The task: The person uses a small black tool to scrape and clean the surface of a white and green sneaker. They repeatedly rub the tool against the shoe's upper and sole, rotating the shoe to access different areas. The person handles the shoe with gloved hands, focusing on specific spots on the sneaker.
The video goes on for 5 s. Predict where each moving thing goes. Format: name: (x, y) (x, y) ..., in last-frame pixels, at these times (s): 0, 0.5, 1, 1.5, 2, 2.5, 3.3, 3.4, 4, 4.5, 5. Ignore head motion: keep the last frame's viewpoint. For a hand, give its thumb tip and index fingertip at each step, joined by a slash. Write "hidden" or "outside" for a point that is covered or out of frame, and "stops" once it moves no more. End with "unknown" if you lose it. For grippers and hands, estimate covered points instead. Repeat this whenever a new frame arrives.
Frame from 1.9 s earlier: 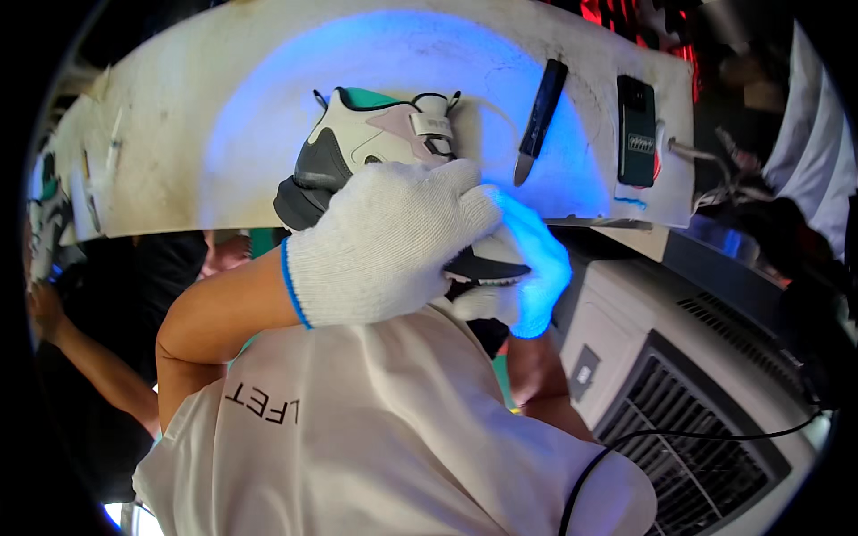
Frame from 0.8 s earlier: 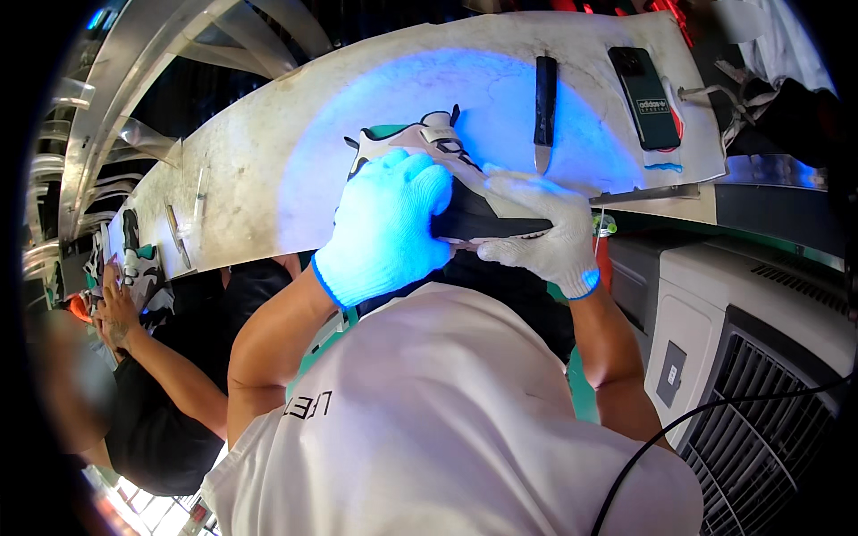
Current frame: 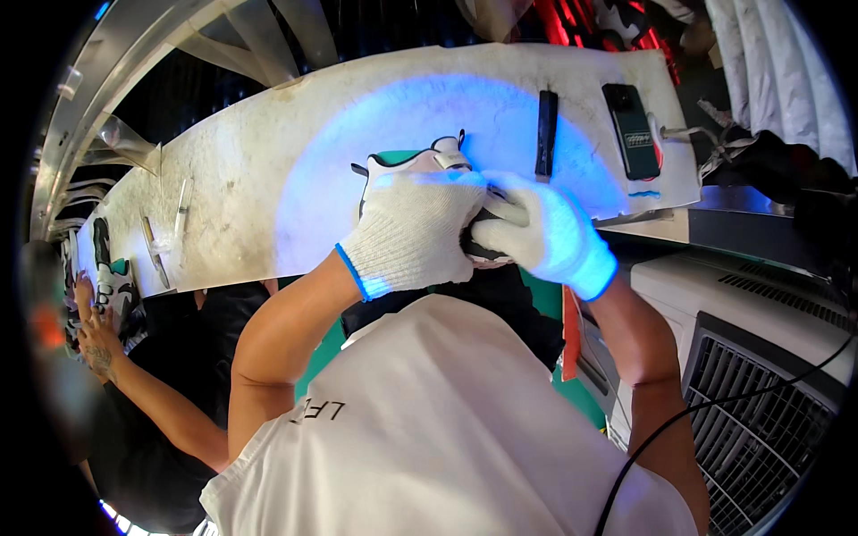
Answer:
white, black and green sneaker: (429, 181) (434, 217) (482, 167) (530, 204) (489, 129) (439, 303) (440, 311) (438, 312) (441, 308) (439, 304) (449, 336)
left hand: (465, 262)/(463, 214) (373, 216)/(366, 162) (451, 254)/(434, 136) (490, 261)/(499, 136) (531, 208)/(425, 118) (449, 343)/(412, 288) (441, 362)/(418, 343) (437, 363)/(416, 343) (441, 368)/(411, 338) (443, 356)/(413, 302) (464, 385)/(437, 307)
right hand: (476, 225)/(487, 195) (517, 182)/(519, 165) (526, 106)/(490, 108) (552, 238)/(555, 111) (564, 134)/(578, 105) (450, 377)/(458, 336) (447, 367)/(455, 331) (442, 370)/(455, 336) (445, 366)/(455, 329) (450, 359)/(473, 311) (456, 410)/(476, 261)

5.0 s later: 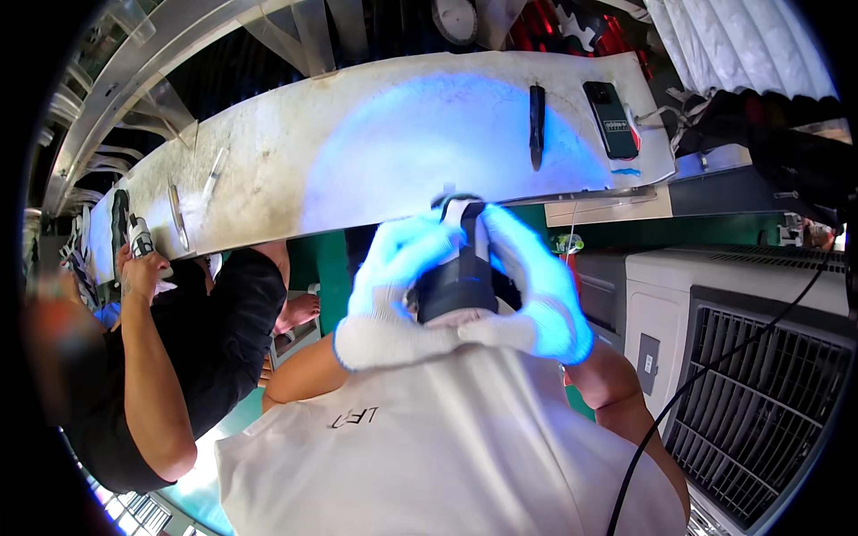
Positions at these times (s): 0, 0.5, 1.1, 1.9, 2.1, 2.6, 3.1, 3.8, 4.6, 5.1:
white, black and green sneaker: (459, 261) (454, 217) (457, 233) (475, 204) (417, 209) (341, 223) (322, 197) (318, 202) (318, 214) (317, 200)
black-handled scraper knife: (536, 126) (536, 126) (536, 126) (536, 126) (536, 126) (497, 104) (373, 136) (354, 159) (354, 170) (366, 118)
left hand: (472, 318)/(449, 227) (486, 271)/(427, 172) (482, 290)/(441, 208) (491, 269)/(470, 212) (454, 275)/(386, 194) (369, 282)/(280, 217) (352, 267)/(281, 167) (359, 252)/(289, 169) (355, 262)/(296, 194) (338, 250)/(282, 188)
right hand: (464, 329)/(480, 204) (470, 301)/(510, 159) (480, 314)/(489, 190) (466, 284)/(503, 184) (457, 263)/(487, 156) (490, 111)/(511, 78) (377, 60)/(370, 78) (402, 62)/(367, 95) (382, 62)/(370, 102) (372, 73)/(346, 118)

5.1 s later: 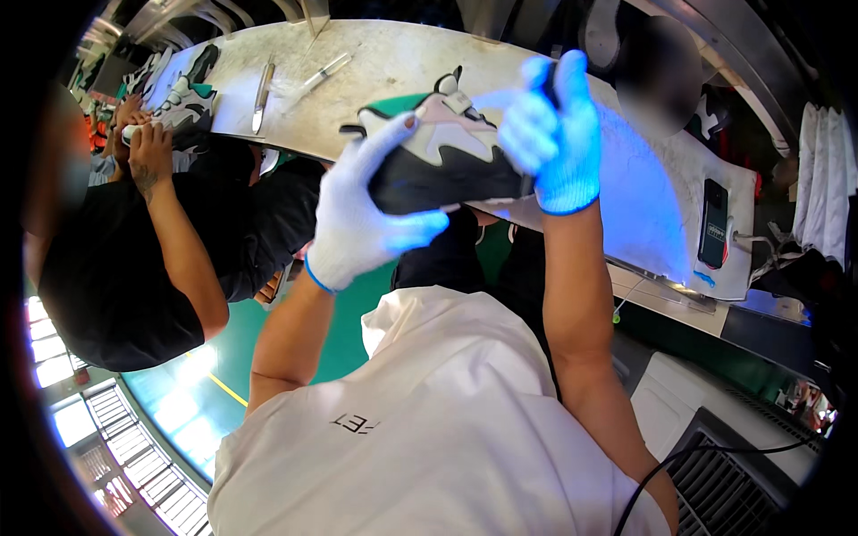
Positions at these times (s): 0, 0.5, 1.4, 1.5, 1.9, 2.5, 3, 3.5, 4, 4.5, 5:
white, black and green sneaker: (442, 150) (458, 150) (478, 153) (479, 145) (654, 211) (579, 188) (584, 191) (582, 190) (597, 199) (593, 198) (603, 208)
black-handled scraper knife: (546, 100) (535, 122) (546, 151) (550, 148) (701, 270) (635, 232) (638, 226) (633, 232) (651, 234) (636, 193) (639, 193)
left hand: (436, 212)/(412, 117) (445, 217)/(436, 111) (463, 217)/(471, 114) (466, 213)/(476, 110) (605, 236)/(642, 161) (506, 214)/(557, 143) (552, 217)/(623, 132) (557, 221)/(619, 148) (560, 218)/(627, 157) (565, 219)/(636, 150) (589, 236)/(656, 180)
right hand: (568, 63)/(524, 88) (632, 58)/(578, 57) (605, 72)/(585, 93) (586, 67)/(579, 91) (723, 217)/(708, 195) (612, 188)/(613, 188) (615, 185)/(616, 189) (612, 195)/(612, 191) (662, 176)/(653, 176) (715, 149)/(669, 150) (714, 141)/(685, 158)

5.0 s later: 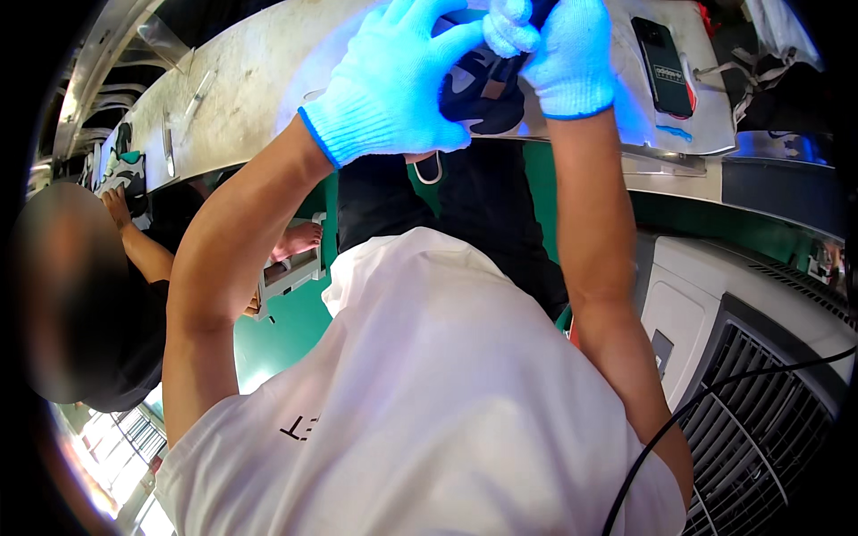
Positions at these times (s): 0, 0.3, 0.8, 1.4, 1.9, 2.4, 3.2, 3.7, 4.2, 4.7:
white, black and green sneaker: (463, 80) (465, 83) (475, 90) (459, 88) (455, 88) (461, 89) (460, 88) (454, 83) (455, 95) (452, 97)
black-handled scraper knife: (516, 47) (601, 116) (530, 133) (613, 126) (555, 90) (543, 93) (529, 52) (594, 75) (591, 93) (591, 93)
left hand: (467, 120)/(516, 18) (459, 120)/(494, 31) (452, 135)/(493, 48) (446, 129)/(464, 16) (451, 132)/(462, 24) (450, 135)/(476, 26) (451, 136)/(464, 27) (447, 124)/(463, 17) (447, 139)/(479, 35) (449, 141)/(466, 29)
right hand: outside (577, 57)/(593, 30) (469, 123)/(499, 79) (619, 78)/(622, 63) (579, 28)/(574, 47) (547, 31)/(549, 32) (518, 13)/(515, 19) (569, 46)/(584, 42) (477, 161)/(506, 89) (492, 149)/(492, 101)

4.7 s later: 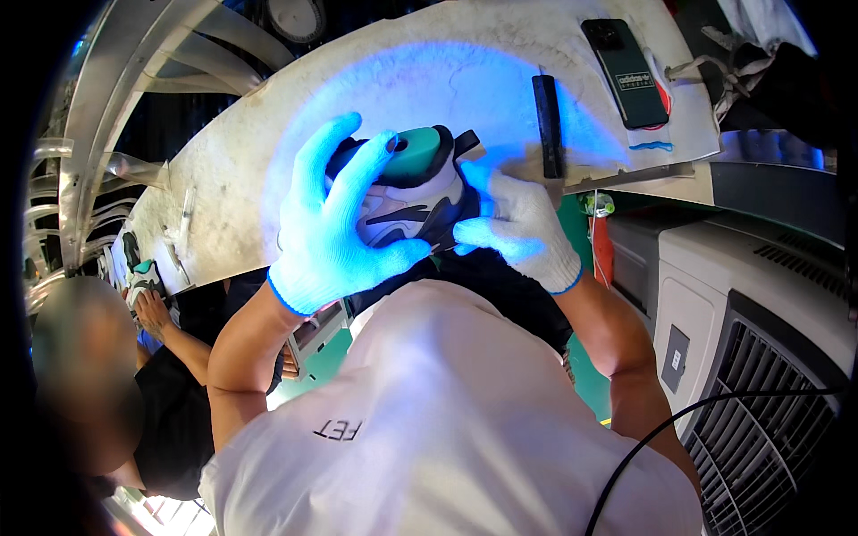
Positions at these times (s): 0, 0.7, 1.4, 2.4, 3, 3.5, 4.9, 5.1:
white, black and green sneaker: (405, 194) (410, 203) (407, 189) (417, 196) (410, 178) (404, 189) (388, 170) (376, 173)
black-handled scraper knife: (548, 131) (548, 131) (538, 106) (503, 170) (486, 179) (489, 175) (518, 85) (518, 85)
left hand: (414, 238)/(390, 137) (413, 241)/(398, 143) (410, 227)/(393, 128) (418, 240)/(399, 141) (415, 229)/(393, 121) (411, 233)/(389, 128) (346, 131)/(308, 71) (245, 212)/(227, 180)
right hand: (457, 232)/(450, 171) (468, 226)/(455, 177) (518, 107)/(548, 65) (482, 117)/(472, 132) (465, 113)/(458, 123) (481, 95)/(473, 124) (437, 127)/(439, 103) (432, 132)/(423, 112)

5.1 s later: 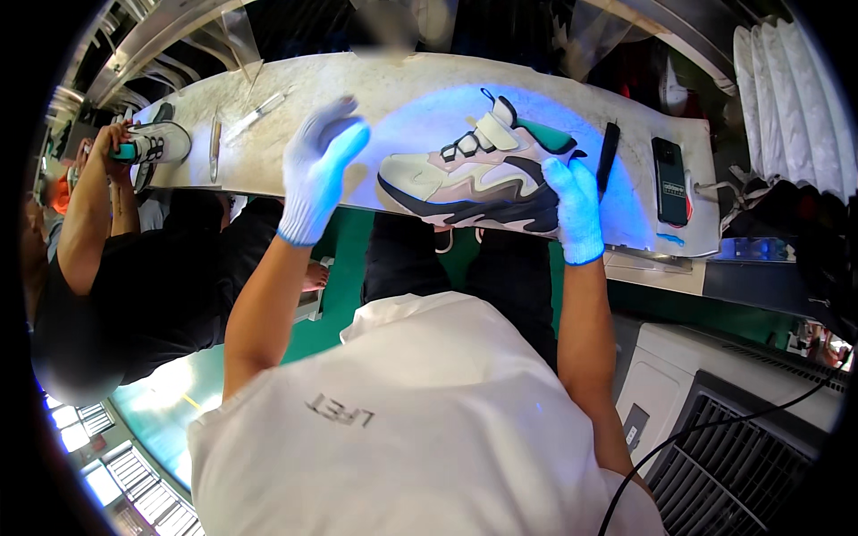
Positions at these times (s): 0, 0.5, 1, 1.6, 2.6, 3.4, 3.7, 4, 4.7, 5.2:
white, black and green sneaker: (480, 172) (499, 179) (495, 184) (490, 180) (508, 179) (485, 167) (483, 167) (494, 164) (508, 166) (355, 221)
black-handled scraper knife: (606, 161) (606, 161) (606, 161) (606, 161) (603, 166) (530, 139) (531, 154) (543, 154) (620, 186) (620, 186)
left hand: (367, 132)/(355, 100) (464, 226)/(460, 141) (463, 234)/(464, 142) (451, 223)/(445, 142) (479, 223)/(473, 117) (482, 218)/(472, 135) (488, 218)/(477, 127) (483, 214)/(476, 120) (477, 211)/(500, 122) (308, 207)/(352, 173)
right hand: (547, 162)/(535, 147) (545, 172)/(540, 172) (536, 182)/(528, 162) (541, 174)/(536, 168) (596, 129)/(598, 130) (511, 92)/(519, 108) (518, 96)/(525, 108) (582, 86)/(568, 112) (560, 164)/(535, 156) (390, 318)/(403, 202)

